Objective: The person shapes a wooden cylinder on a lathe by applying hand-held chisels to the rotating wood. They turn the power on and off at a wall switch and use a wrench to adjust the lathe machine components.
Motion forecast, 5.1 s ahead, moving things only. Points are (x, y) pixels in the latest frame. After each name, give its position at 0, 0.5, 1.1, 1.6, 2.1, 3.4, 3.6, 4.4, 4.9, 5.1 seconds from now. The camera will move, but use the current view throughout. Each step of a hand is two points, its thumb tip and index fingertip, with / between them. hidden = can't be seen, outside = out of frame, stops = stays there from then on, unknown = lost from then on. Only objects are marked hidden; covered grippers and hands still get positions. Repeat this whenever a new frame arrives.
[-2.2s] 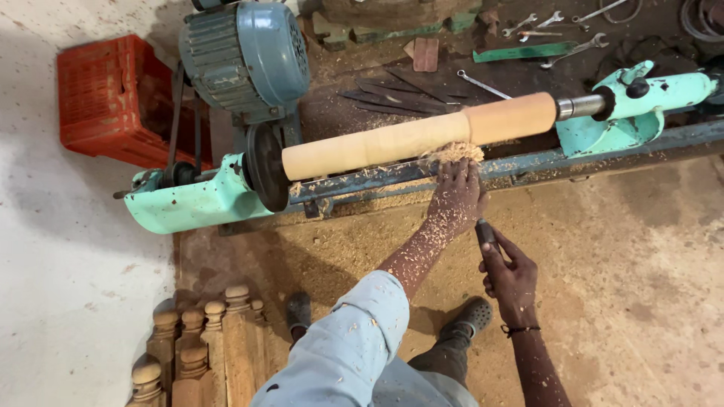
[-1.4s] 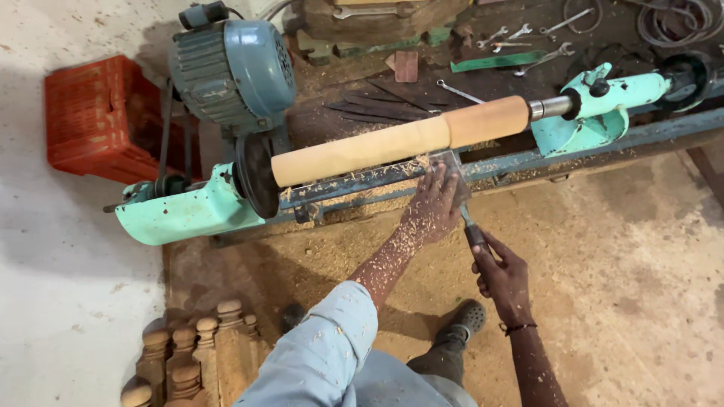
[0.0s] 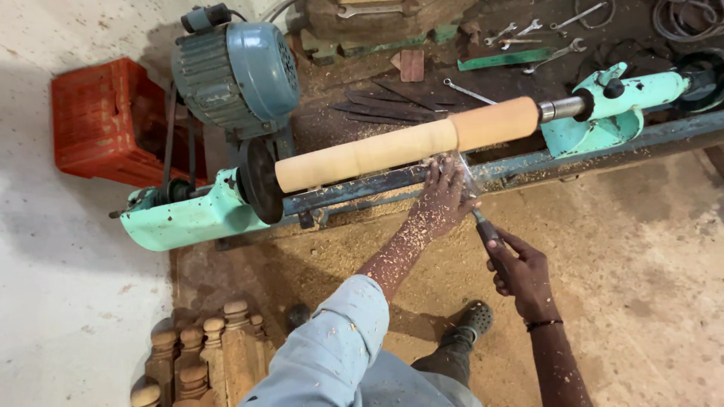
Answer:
wide flat chisel with dark handle: (478, 218) (479, 218) (478, 221) (471, 223) (475, 221) (459, 225) (464, 233) (456, 225) (455, 226) (444, 228)
left hand: (478, 202)/(457, 165) (477, 200)/(457, 162) (487, 207)/(479, 179) (478, 209)/(474, 182) (482, 205)/(477, 178) (465, 204)/(464, 177) (462, 212)/(457, 173) (448, 218)/(447, 174) (448, 214)/(439, 171) (432, 218)/(428, 174)
right hand: (492, 245)/(492, 230) (491, 243)/(492, 230) (487, 243)/(488, 227) (478, 246)/(480, 230) (483, 243)/(486, 229) (467, 251)/(470, 233) (476, 255)/(460, 243) (463, 250)/(466, 233) (459, 251)/(464, 234) (449, 253)/(455, 237)

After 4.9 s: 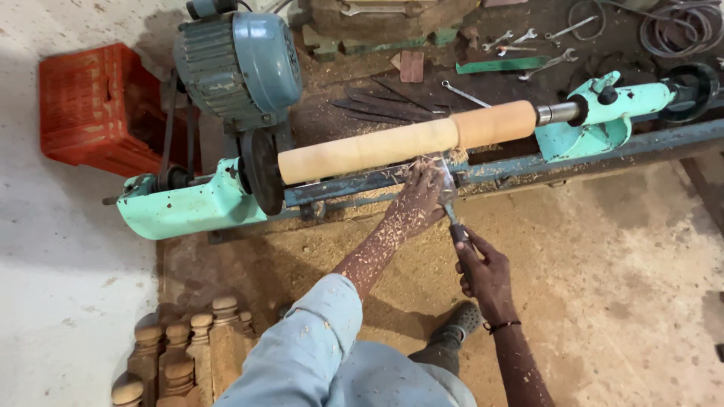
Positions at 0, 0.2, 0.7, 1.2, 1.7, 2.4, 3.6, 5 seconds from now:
wide flat chisel with dark handle: (455, 223) (444, 224) (445, 223) (458, 219) (468, 217) (476, 216) (416, 228) (420, 228)
left hand: (447, 211)/(440, 169) (432, 215)/(430, 171) (434, 212)/(432, 169) (448, 206)/(442, 165) (456, 205)/(451, 164) (459, 203)/(457, 164) (409, 214)/(410, 179) (400, 209)/(410, 178)
right hand: (460, 246)/(464, 230) (450, 247)/(455, 233) (451, 246)/(455, 231) (465, 243)/(467, 228) (476, 241)/(478, 226) (486, 238)/(486, 223) (420, 257)/(425, 237) (423, 256)/(429, 236)

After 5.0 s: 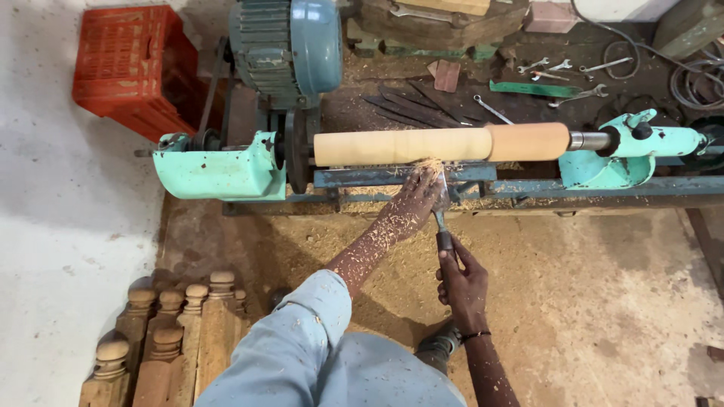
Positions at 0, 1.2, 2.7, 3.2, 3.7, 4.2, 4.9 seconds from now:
wide flat chisel with dark handle: (442, 228) (429, 229) (410, 230) (405, 230) (402, 227) (398, 231) (387, 233)
left hand: (423, 207)/(438, 179) (411, 205)/(428, 180) (406, 213)/(405, 176) (399, 213)/(398, 177) (394, 212)/(392, 178) (389, 215)/(388, 180) (382, 213)/(380, 178)
right hand: (444, 254)/(451, 237) (427, 255)/(436, 238) (409, 258)/(418, 238) (404, 258)/(413, 238) (399, 256)/(409, 237) (394, 257)/(404, 238) (385, 258)/(396, 239)

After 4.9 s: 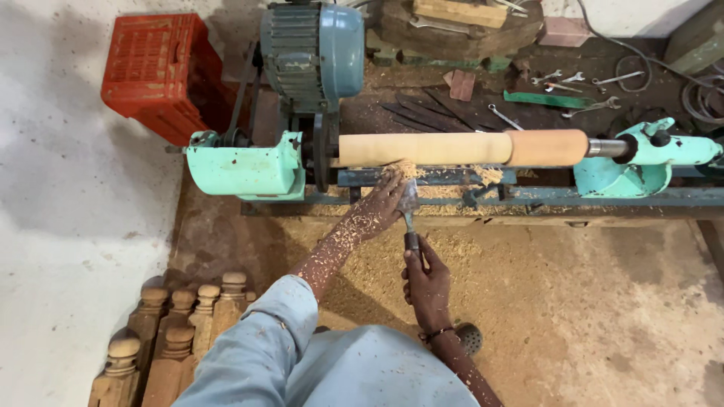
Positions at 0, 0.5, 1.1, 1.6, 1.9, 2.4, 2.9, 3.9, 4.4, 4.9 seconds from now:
wide flat chisel with dark handle: (409, 230) (407, 228) (431, 241) (401, 230) (401, 228) (398, 230) (398, 228) (407, 228) (422, 229) (432, 228)
left hand: (403, 211)/(402, 177) (400, 210)/(399, 176) (396, 224)/(402, 188) (392, 212)/(390, 176) (393, 211)/(392, 175) (389, 211)/(390, 176) (392, 207)/(392, 178) (400, 212)/(398, 177) (418, 210)/(410, 177) (425, 212)/(422, 177)
right hand: (409, 253)/(419, 235) (405, 253)/(415, 234) (432, 272)/(430, 257) (398, 257)/(409, 234) (398, 256)/(409, 235) (394, 256)/(405, 234) (395, 255)/(406, 234) (405, 257)/(416, 236) (419, 254)/(429, 235) (432, 254)/(442, 236)

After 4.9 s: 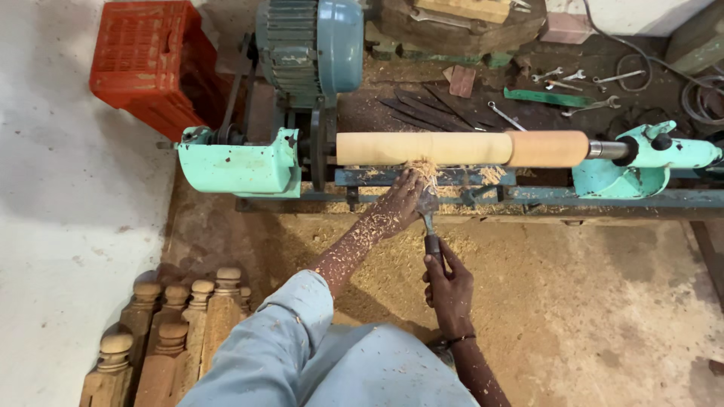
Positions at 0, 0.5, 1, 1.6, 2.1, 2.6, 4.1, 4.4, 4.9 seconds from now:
wide flat chisel with dark handle: (430, 232) (443, 232) (449, 232) (454, 233) (472, 232) (491, 232) (520, 241) (519, 237) (525, 231)
left hand: (422, 215)/(420, 179) (433, 213)/(433, 178) (442, 212)/(441, 177) (443, 214)/(443, 179) (460, 213)/(459, 178) (478, 216)/(479, 178) (488, 224)/(511, 189) (485, 222)/(505, 186) (503, 220)/(499, 181)
right hand: (429, 259)/(440, 240) (441, 257)/(451, 239) (448, 257)/(458, 240) (453, 258)/(464, 241) (474, 256)/(483, 239) (495, 256)/(503, 240) (531, 267)/(513, 259) (525, 263)/(527, 249) (537, 256)/(536, 240)

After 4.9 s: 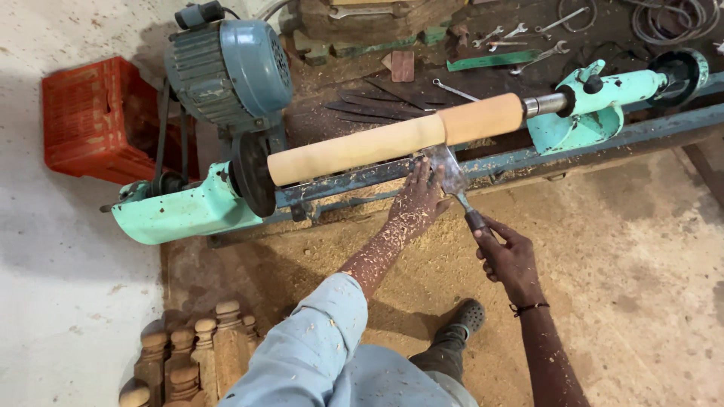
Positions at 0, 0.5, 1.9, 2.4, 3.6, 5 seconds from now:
wide flat chisel with dark handle: (469, 210) (469, 207) (452, 213) (436, 217) (421, 223) (385, 229)
left hand: (451, 202)/(438, 164) (453, 194)/(438, 161) (439, 195)/(452, 175) (425, 197)/(438, 179) (406, 207)/(427, 185) (375, 214)/(392, 194)
right hand: (479, 235)/(480, 218) (480, 232)/(480, 216) (457, 237)/(463, 220) (439, 242)/(444, 224) (421, 248)/(428, 229) (380, 260)/(390, 239)

